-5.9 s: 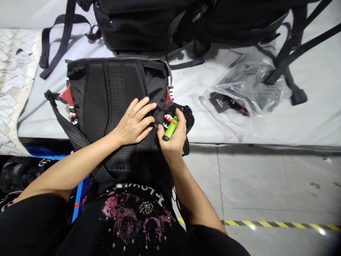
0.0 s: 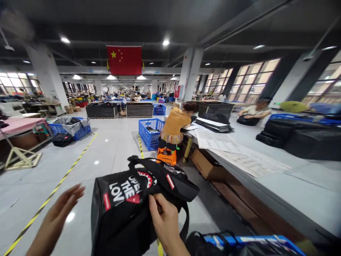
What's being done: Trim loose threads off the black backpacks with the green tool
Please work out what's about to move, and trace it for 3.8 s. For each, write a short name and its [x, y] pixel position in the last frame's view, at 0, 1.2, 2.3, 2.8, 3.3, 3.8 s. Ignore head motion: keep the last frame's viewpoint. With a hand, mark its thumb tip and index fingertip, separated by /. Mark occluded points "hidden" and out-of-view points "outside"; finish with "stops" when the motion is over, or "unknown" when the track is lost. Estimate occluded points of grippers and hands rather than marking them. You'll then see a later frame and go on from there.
black backpack with shark print: [136, 206] [189, 153] [234, 140] [225, 139] [222, 141] [221, 144]
left hand: [79, 200]/[84, 190] [189, 143]/[189, 145] [226, 134]/[224, 136] [218, 133]/[216, 136] [211, 138]/[209, 140] [208, 141]/[207, 143]
right hand: [151, 196]/[153, 208] [194, 148]/[197, 150] [233, 135]/[237, 136] [221, 135]/[222, 136] [215, 139]/[213, 139] [215, 141]/[212, 141]

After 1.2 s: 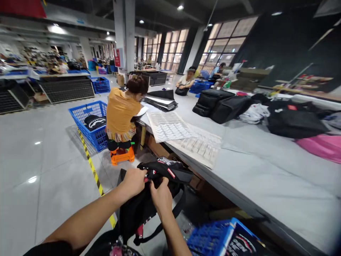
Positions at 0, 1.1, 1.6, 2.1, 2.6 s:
black backpack with shark print: [149, 199] [195, 138] [181, 132] [175, 130] [175, 133]
left hand: [145, 178]/[146, 176] [185, 130]/[182, 132] [172, 123]/[170, 127] [164, 127]/[162, 130] [161, 131]/[161, 133]
right hand: [153, 180]/[159, 179] [193, 130]/[194, 127] [175, 125]/[176, 124] [168, 129]/[166, 128] [168, 131]/[166, 131]

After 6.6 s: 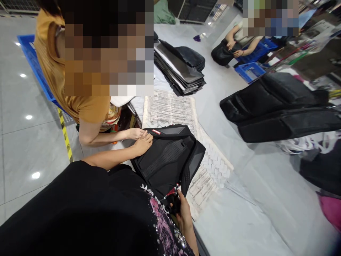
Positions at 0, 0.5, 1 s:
left hand: [149, 144]/[152, 141] [150, 145]/[151, 143] [153, 156]/[151, 151]

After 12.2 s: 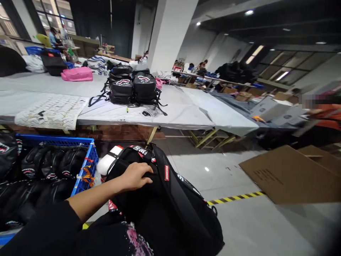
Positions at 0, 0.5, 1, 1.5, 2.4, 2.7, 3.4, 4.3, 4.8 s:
black backpack with shark print: [163, 203] [174, 134] [168, 112] [147, 102] [123, 108] [122, 108] [125, 111] [122, 110] [125, 121]
green thread trimming tool: [127, 110] [127, 110] [127, 110] [127, 110] [134, 110] [134, 110] [138, 110] [137, 109] [137, 113]
left hand: [151, 181]/[152, 173] [170, 127]/[167, 126] [166, 108]/[163, 108] [148, 99]/[145, 100] [127, 105]/[127, 106] [126, 107]/[126, 106] [127, 109]/[125, 107] [128, 109]/[126, 108] [128, 114]/[128, 113]

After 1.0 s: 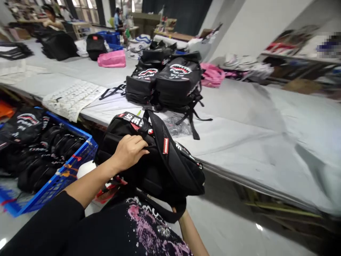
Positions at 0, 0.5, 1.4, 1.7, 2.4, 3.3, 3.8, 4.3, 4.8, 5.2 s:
black backpack with shark print: [149, 160] [115, 126] [123, 112] [122, 111] [127, 116] [116, 116] [120, 129] [122, 124] [125, 125] [125, 125]
green thread trimming tool: [139, 112] [139, 112] [146, 115] [144, 115] [149, 117] [134, 120] [140, 123] [136, 116] stops
left hand: [149, 150]/[145, 147] [121, 120]/[118, 120] [131, 109]/[131, 110] [130, 110]/[130, 109] [131, 112]/[131, 110] [123, 116]/[120, 115] [127, 121]/[128, 119] [126, 117]/[127, 118] [130, 118]/[137, 110] [131, 119]/[137, 111]

